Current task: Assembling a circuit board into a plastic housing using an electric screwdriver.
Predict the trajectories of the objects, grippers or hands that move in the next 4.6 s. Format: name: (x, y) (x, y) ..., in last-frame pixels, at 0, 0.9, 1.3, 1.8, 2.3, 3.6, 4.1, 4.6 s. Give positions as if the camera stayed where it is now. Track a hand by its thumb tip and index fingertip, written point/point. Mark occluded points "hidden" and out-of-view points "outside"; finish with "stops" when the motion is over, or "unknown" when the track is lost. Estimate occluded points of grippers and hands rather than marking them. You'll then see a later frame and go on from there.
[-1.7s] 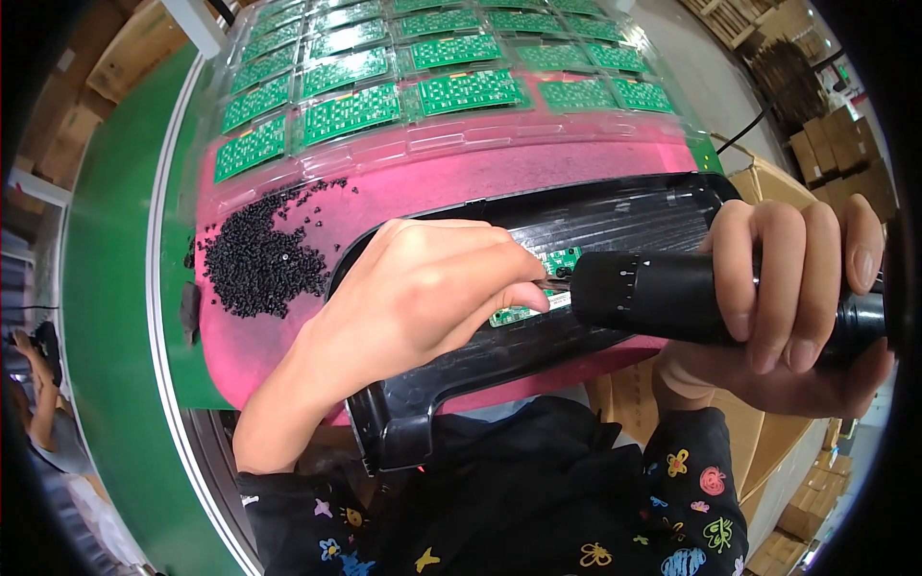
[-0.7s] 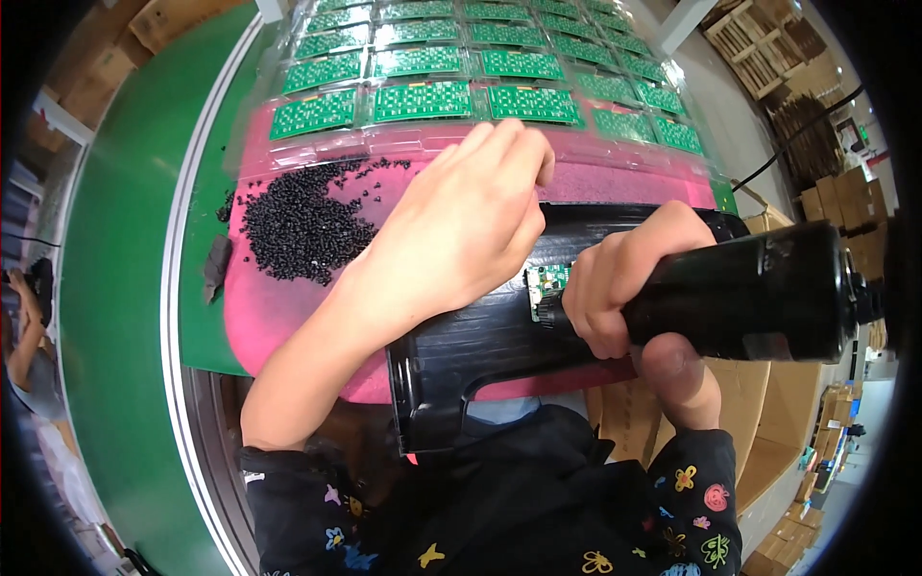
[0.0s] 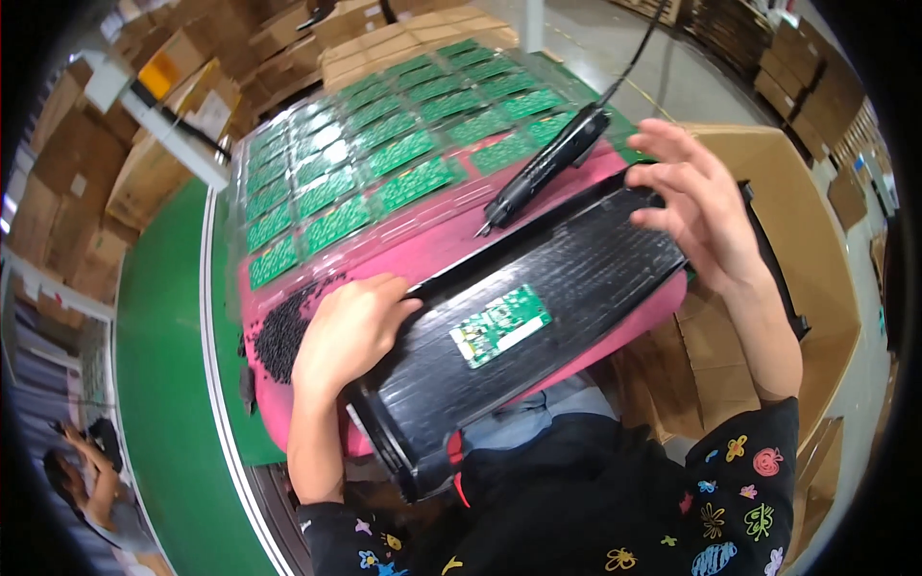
black plastic housing: (519, 320) (146, 407) (163, 443) (155, 490) stops
green circuit board: (500, 325) (223, 432) (170, 447) (159, 492) stops
black plastic housing: (772, 266) (772, 266) (772, 266) (772, 266) (744, 233) (521, 292) (529, 297) (521, 313)
green circuit board: (415, 184) (415, 184) (415, 184) (415, 184) (415, 184) (415, 184) (409, 189) (437, 177)
left hand: (410, 306)/(395, 299) (166, 479)/(162, 459) (162, 455)/(158, 453) (219, 374)/(230, 368) (324, 352)/(343, 342) (425, 270)/(424, 253) (428, 272)/(423, 253) (435, 262)/(398, 191)
right hand: (669, 156)/(651, 126) (721, 320)/(723, 314) (739, 308)/(758, 292) (759, 309)/(771, 290) (755, 288)/(758, 296) (553, 327)/(558, 316) (435, 187)/(387, 152) (451, 215)/(431, 99)

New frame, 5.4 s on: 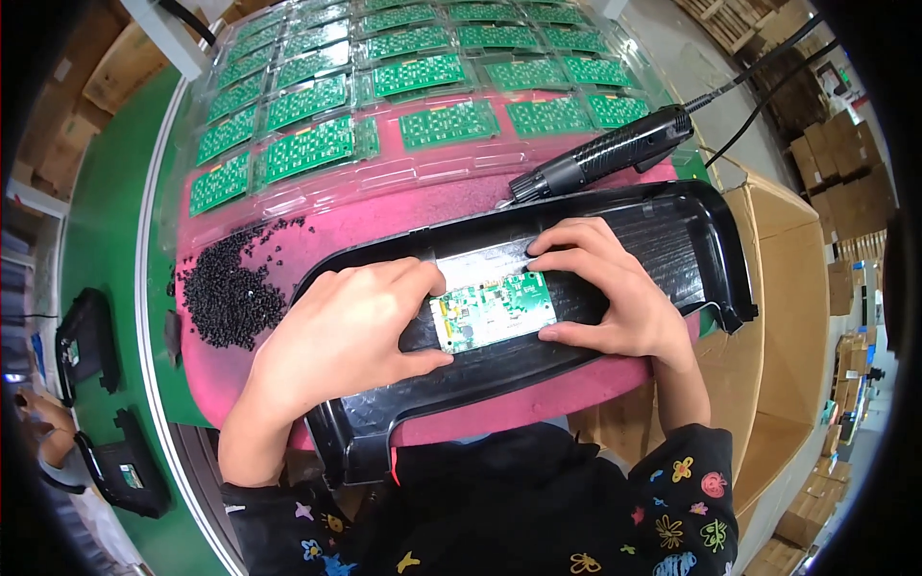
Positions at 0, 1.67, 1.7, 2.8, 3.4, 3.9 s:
black electric screwdriver: (602, 156) (607, 139) (606, 134) (597, 191) (626, 211) (621, 210)
green circuit board: (494, 311) (473, 306) stops
left hand: (434, 359)/(433, 292) (279, 266)/(274, 237) (277, 271)/(272, 238) (400, 257)/(405, 229) (389, 246)/(390, 196) (416, 272)/(430, 224)
right hand: (549, 331)/(542, 267) (651, 112)/(670, 80) (651, 99)/(685, 66) (720, 156)/(661, 80) (775, 202)/(735, 104) (771, 246)/(742, 129)

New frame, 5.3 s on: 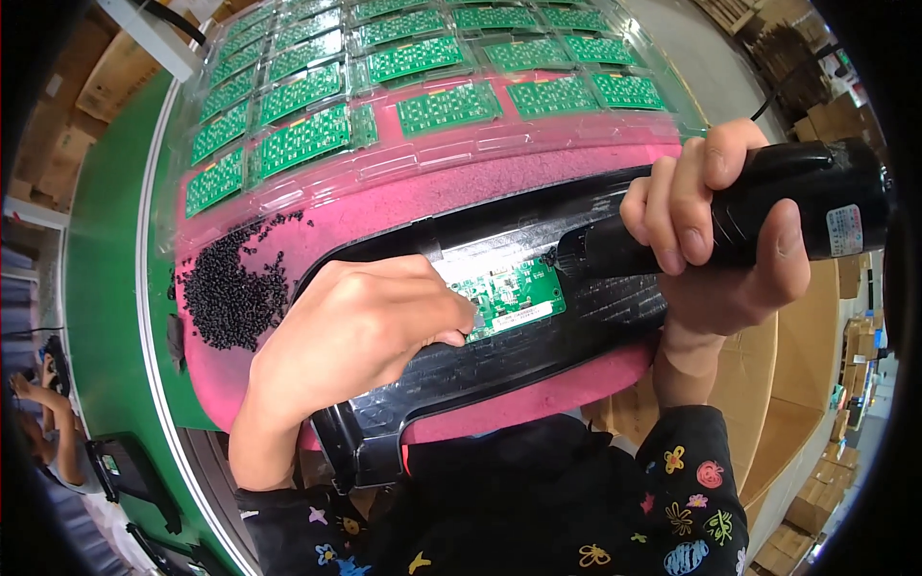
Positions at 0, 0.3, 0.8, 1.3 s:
black electric screwdriver: (720, 216) (721, 208) (707, 176) (740, 381)
left hand: (449, 335)/(454, 321) (431, 333)/(451, 326) (444, 312)/(448, 312) (460, 308)/(469, 283)
right hand: (806, 216)/(712, 164) (769, 192)/(683, 153) (664, 156)/(611, 135) unknown

